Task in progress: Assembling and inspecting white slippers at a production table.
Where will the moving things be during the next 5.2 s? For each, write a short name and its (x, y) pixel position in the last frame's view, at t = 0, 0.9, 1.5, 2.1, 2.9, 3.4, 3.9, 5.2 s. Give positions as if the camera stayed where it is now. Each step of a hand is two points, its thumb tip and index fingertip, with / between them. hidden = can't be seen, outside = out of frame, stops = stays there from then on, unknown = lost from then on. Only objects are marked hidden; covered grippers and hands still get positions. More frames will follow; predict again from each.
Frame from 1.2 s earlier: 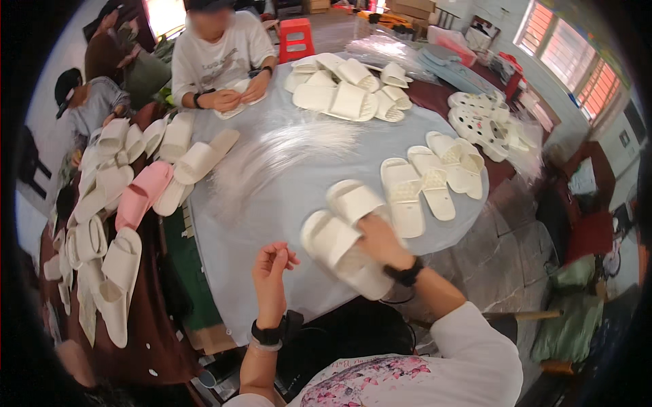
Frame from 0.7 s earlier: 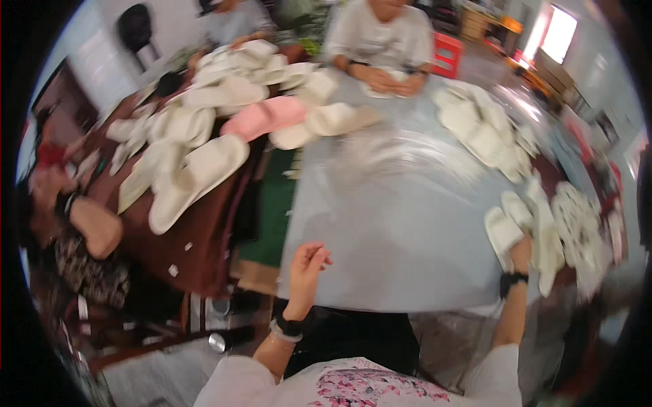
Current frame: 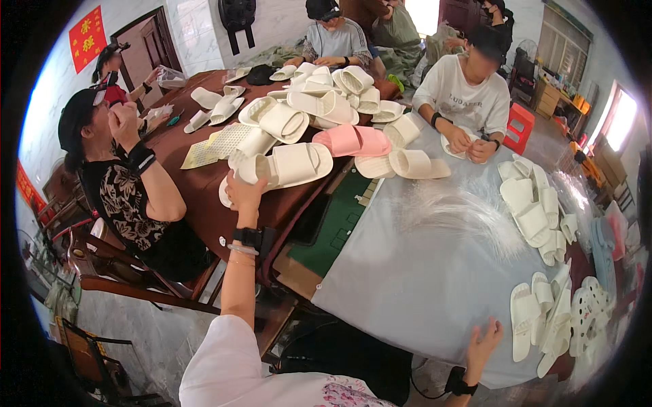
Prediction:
white slide slipper: (282, 169) (413, 293) (422, 289) (467, 301) (435, 306) stops
white slide slipper: (277, 178) (409, 310) (413, 306) (387, 279) (393, 304) stops
thin clear plastic tie: hidden hidden hidden hidden hidden hidden (449, 234) (462, 333)
left hand: (263, 181)/(230, 171) (413, 353)/(424, 316) (406, 345)/(426, 313) (366, 271)/(362, 241) (395, 298)/(418, 280) (394, 298)/(418, 280) (396, 298)/(418, 278) (345, 276)/(356, 282)
right hand: (478, 330)/(493, 319) (428, 327)/(437, 309) (441, 292)/(447, 289) (483, 304)/(492, 295) (460, 301)/(460, 297) (413, 245)/(421, 247) (465, 231)/(460, 233) (485, 340)/(479, 340)

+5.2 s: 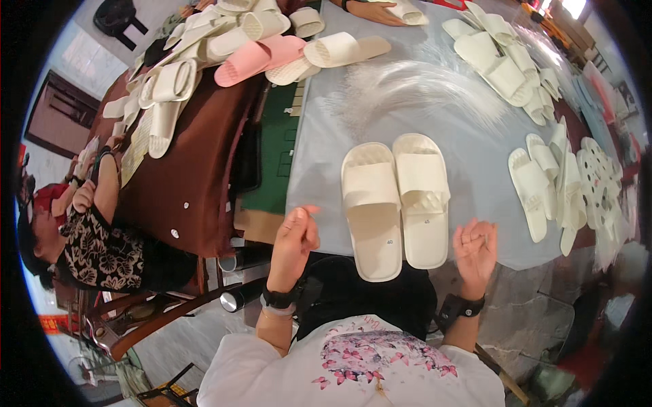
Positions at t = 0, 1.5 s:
thin clear plastic tie: (465, 224) (394, 242)
left hand: (296, 210)/(313, 210) (262, 176)/(244, 166)
right hand: (493, 226)/(487, 229) (402, 242)/(393, 247)

